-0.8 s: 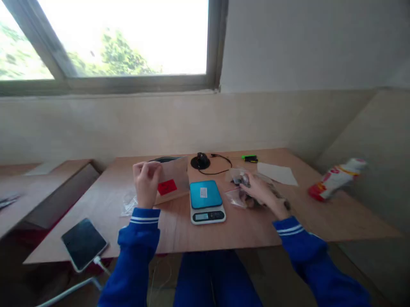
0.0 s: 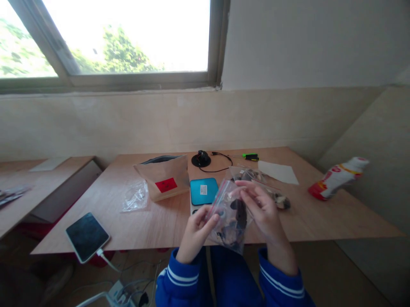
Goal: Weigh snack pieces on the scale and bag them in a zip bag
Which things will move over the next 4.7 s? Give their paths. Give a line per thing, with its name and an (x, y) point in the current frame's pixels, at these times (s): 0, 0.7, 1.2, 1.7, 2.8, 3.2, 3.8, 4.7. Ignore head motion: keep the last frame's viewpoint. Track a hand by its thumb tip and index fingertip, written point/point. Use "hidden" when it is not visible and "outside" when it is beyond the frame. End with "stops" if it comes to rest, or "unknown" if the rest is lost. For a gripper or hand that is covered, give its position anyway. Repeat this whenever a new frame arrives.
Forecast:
clear zip bag of dark snacks: (229, 217) (199, 209) (199, 209) (198, 208) (207, 216) (203, 210) (198, 210) (181, 207)
left hand: (219, 216)/(220, 213) (211, 215)/(210, 219) (211, 214)/(213, 218) (214, 214)/(213, 223) (194, 212)/(196, 208) (191, 205)/(195, 200) (195, 207)/(193, 204) (180, 207)/(179, 207)
right hand: (243, 192)/(237, 183) (213, 214)/(200, 205) (213, 218)/(202, 204) (213, 215)/(202, 208) (220, 209)/(219, 204) (212, 205)/(206, 195) (203, 203)/(201, 199) (186, 199)/(191, 195)

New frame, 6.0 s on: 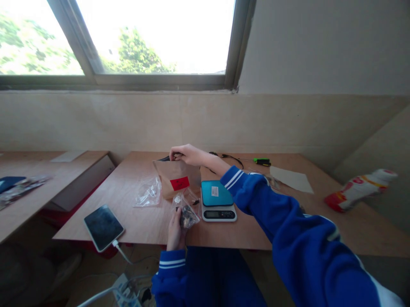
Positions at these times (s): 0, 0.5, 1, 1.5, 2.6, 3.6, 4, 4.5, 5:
kraft paper pouch with red label: (178, 177) (179, 176) (180, 167) stops
clear zip bag of dark snacks: (186, 211) (188, 208) (188, 195) (195, 190) (190, 200) (184, 200) (184, 201) (182, 203) (191, 207)
left hand: (182, 207)/(185, 205) (182, 206)/(185, 202) (180, 197)/(183, 190) (191, 185)/(193, 182) (194, 198)/(195, 191) (186, 206)/(184, 197) (185, 208)/(183, 198) (185, 209)/(179, 195) (195, 212)/(185, 193)
right hand: (177, 157)/(172, 161) (181, 162)/(174, 163) (202, 158)/(193, 161) (203, 183)/(196, 180) (208, 178)/(209, 181) (173, 149)/(177, 155) (167, 153)/(175, 156) (190, 175)/(182, 179) (191, 196)/(187, 193)

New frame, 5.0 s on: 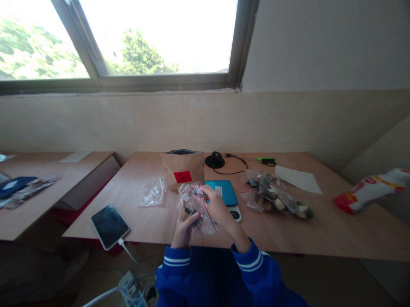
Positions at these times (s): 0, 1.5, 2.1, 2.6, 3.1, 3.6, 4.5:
clear zip bag of dark snacks: (195, 207) (196, 201) (185, 202) (184, 200) (146, 186) (153, 189) (149, 192)
handful of dark snack pieces: hidden hidden (186, 210) (185, 209) (201, 196) (192, 143) (185, 155)
left hand: (198, 212)/(188, 193) (185, 190)/(191, 192) (181, 201)/(180, 194) (182, 201)/(180, 200) (142, 193)/(142, 190) (159, 187)/(158, 182) (183, 172)/(182, 173)
right hand: (194, 197)/(191, 193) (201, 204)/(195, 198) (187, 198)/(184, 197) (186, 199)/(184, 198) (203, 185)/(205, 188) (192, 132)/(192, 137) (177, 163)/(176, 161)

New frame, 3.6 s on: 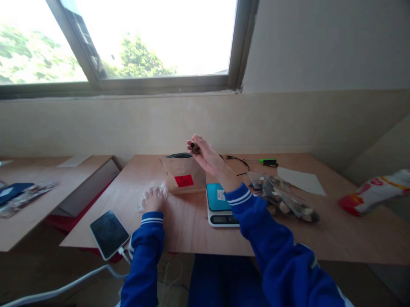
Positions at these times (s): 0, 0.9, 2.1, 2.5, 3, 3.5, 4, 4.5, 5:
kraft paper pouch with red label: (183, 173) (189, 180) (186, 181) (187, 181) (189, 182) (188, 175) (184, 178) stops
clear zip bag of brown and cream snacks: (302, 211) (302, 211) (302, 211) (302, 211) (302, 211) (301, 204) (314, 216) (257, 243) (227, 225)
handful of dark snack pieces: (194, 148) (187, 160) hidden hidden hidden hidden hidden hidden hidden
left hand: (160, 192)/(159, 187) (185, 177)/(184, 178) (183, 177)/(182, 174) (183, 177)/(182, 175) (184, 179)/(182, 175) (185, 175)/(178, 157) (203, 203)/(198, 191) (250, 232)/(245, 240) (235, 225)/(234, 230)
right hand: (194, 136)/(194, 141) (179, 168)/(178, 166) (203, 218)/(204, 216) (206, 223)/(207, 221) (198, 164)/(196, 162) (274, 199)/(277, 189) (320, 213)/(310, 204) (273, 221)/(267, 208) (236, 229)/(224, 212)

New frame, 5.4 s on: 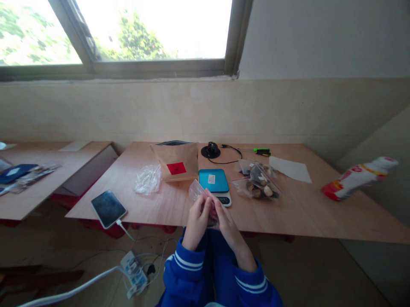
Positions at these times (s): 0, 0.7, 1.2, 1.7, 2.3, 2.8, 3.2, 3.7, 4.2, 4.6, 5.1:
clear zip bag of brown and cream snacks: (201, 197) (202, 198) (202, 200) (201, 200) (201, 200) (203, 196) (207, 194) (204, 193) (204, 193) (202, 191) (217, 179)
left hand: (211, 199)/(212, 206) (210, 199)/(212, 205) (211, 201)/(211, 209) (210, 202)/(213, 208) (211, 203)/(210, 212) (212, 203)/(213, 211) (220, 208)/(221, 208) (213, 203)/(214, 209) (212, 203)/(212, 211) (212, 204)/(213, 208) (204, 191)/(202, 203)
right hand: (216, 201)/(206, 190) (212, 203)/(204, 191) (214, 203)/(204, 195) (212, 203)/(203, 195) (211, 203)/(201, 200) (214, 200)/(210, 199) (223, 196)/(212, 197) (221, 197)/(208, 190) (221, 197)/(208, 189) (213, 200)/(206, 194) (235, 168)/(233, 172)

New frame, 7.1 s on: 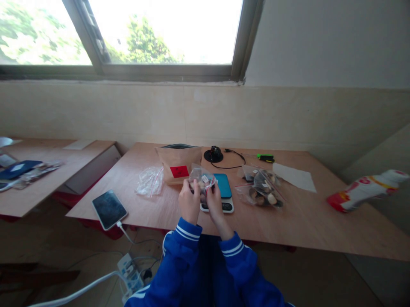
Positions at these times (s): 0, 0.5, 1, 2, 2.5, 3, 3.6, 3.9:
clear zip bag of brown and cream snacks: (202, 181) (196, 193) (191, 197) (188, 198) (188, 198) (188, 197) (195, 185) (197, 189)
handful of cream and brown snack pieces: hidden (207, 183) (207, 134) (178, 150) (177, 147) hidden hidden hidden
left hand: (196, 181)/(197, 184) (195, 191)/(196, 187) (187, 196)/(191, 193) (184, 198)/(187, 196) (185, 199)/(187, 196) (180, 196)/(186, 194) (184, 179)/(186, 177) unknown
right hand: (206, 183)/(205, 180) (212, 176)/(210, 178) (208, 128)/(206, 130) (178, 151)/(173, 150) (171, 147)/(174, 145) (175, 150)/(179, 149) (191, 189)/(191, 189) (198, 182)/(190, 186)

